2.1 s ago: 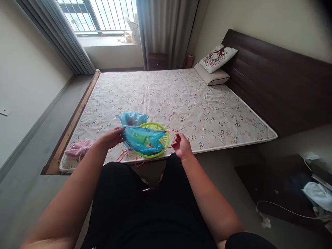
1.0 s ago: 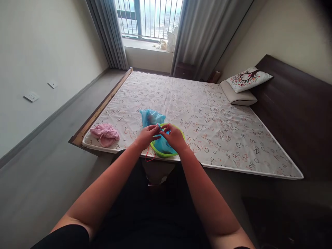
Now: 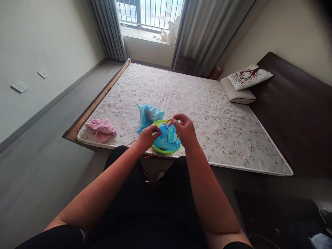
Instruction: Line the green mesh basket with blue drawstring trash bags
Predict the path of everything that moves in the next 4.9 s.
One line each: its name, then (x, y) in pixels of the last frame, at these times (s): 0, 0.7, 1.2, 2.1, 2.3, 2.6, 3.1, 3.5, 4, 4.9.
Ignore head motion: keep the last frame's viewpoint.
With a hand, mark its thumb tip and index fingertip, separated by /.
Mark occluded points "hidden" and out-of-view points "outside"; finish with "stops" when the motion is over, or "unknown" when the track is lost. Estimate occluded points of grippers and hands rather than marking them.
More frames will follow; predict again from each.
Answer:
blue drawstring trash bag: (167, 139) (169, 136) (166, 116) (173, 106) (169, 109) (172, 126) (176, 138) (174, 136) (170, 136) (168, 140)
left hand: (160, 133)/(157, 134) (168, 121)/(168, 122) (147, 79)/(148, 81) (120, 54)/(121, 58) (133, 48)/(133, 44) (176, 92)/(181, 84) (194, 108)/(190, 112) (186, 101)/(183, 110) (175, 104)/(172, 106) (172, 115)/(175, 115)
right hand: (172, 119)/(174, 120) (173, 113)/(174, 112) (205, 74)/(207, 76) (235, 73)/(242, 74) (228, 73)/(233, 69) (192, 83)/(193, 77) (176, 93)/(175, 90) (184, 101)/(185, 103) (171, 121)/(173, 121) (174, 116)/(175, 112)

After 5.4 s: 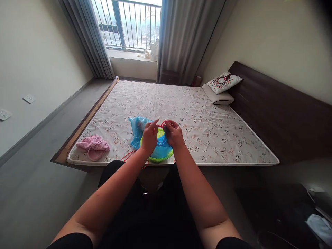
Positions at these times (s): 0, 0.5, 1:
left hand: (157, 126)/(160, 121) (140, 128)/(142, 134) (128, 122)/(128, 129)
right hand: (164, 122)/(168, 121) (183, 126)/(189, 128) unknown

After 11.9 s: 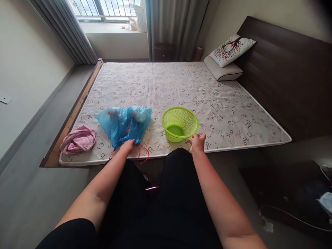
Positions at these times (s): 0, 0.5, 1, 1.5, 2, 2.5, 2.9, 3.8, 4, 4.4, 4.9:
blue drawstring trash bag: (137, 124) (138, 122) (140, 124) (141, 119) (141, 120) (142, 121) stops
left hand: (136, 147)/(136, 143) (134, 139)/(132, 138) (143, 136)/(138, 136) (140, 135)/(139, 136) (145, 127)/(142, 128) (144, 127)/(141, 129) (144, 126)/(143, 128) (143, 126)/(141, 128) (143, 127)/(141, 127) (146, 127)/(142, 128) (146, 128)/(143, 127)
right hand: (195, 133)/(201, 131) (172, 150)/(170, 146) (152, 139)/(152, 139) (145, 126)/(147, 126) (144, 127)/(147, 123) (145, 124)/(147, 126) (145, 123)/(148, 126) (145, 126)/(146, 125) (146, 126)/(146, 127) stops

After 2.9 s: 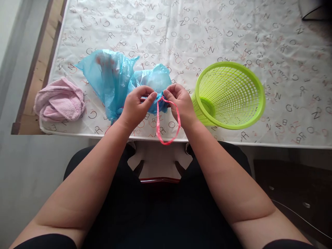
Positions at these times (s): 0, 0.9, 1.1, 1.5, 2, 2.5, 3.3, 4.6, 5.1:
left hand: (157, 94)/(155, 98) (156, 94)/(150, 96) (155, 94)/(151, 95) (162, 96)/(153, 97) (161, 98)/(154, 94) (158, 100)/(152, 98) (154, 100)/(159, 100) (157, 103)/(160, 104) (155, 103)/(159, 103)
right hand: (162, 88)/(165, 95) (159, 94)/(161, 92) (161, 95)/(160, 95) (159, 99)/(157, 98) (163, 97)/(159, 98) (161, 99)/(159, 104) (166, 96)/(164, 97) (164, 98)/(161, 101) (164, 100)/(161, 102)

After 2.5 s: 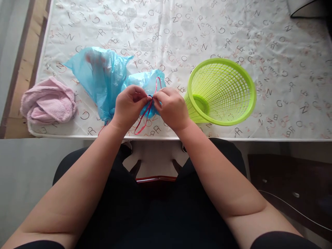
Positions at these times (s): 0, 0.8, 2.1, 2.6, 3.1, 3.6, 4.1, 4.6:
blue drawstring trash bag: (149, 84) (148, 85) (145, 86) (146, 85) (147, 86) (149, 84) (148, 102) (149, 103)
left hand: (151, 98)/(144, 97) (148, 98)/(152, 98) (151, 102)/(154, 102) (149, 101)/(153, 101) (152, 101)/(155, 100) (149, 98)/(150, 99) (150, 99)/(151, 99) (154, 99)/(153, 103)
right hand: (153, 97)/(153, 102) (159, 93)/(157, 95) (157, 96)/(154, 100) (157, 98)/(155, 100) (158, 95)/(157, 98) (155, 96)/(156, 99) (158, 103)/(159, 106) (158, 100)/(154, 105)

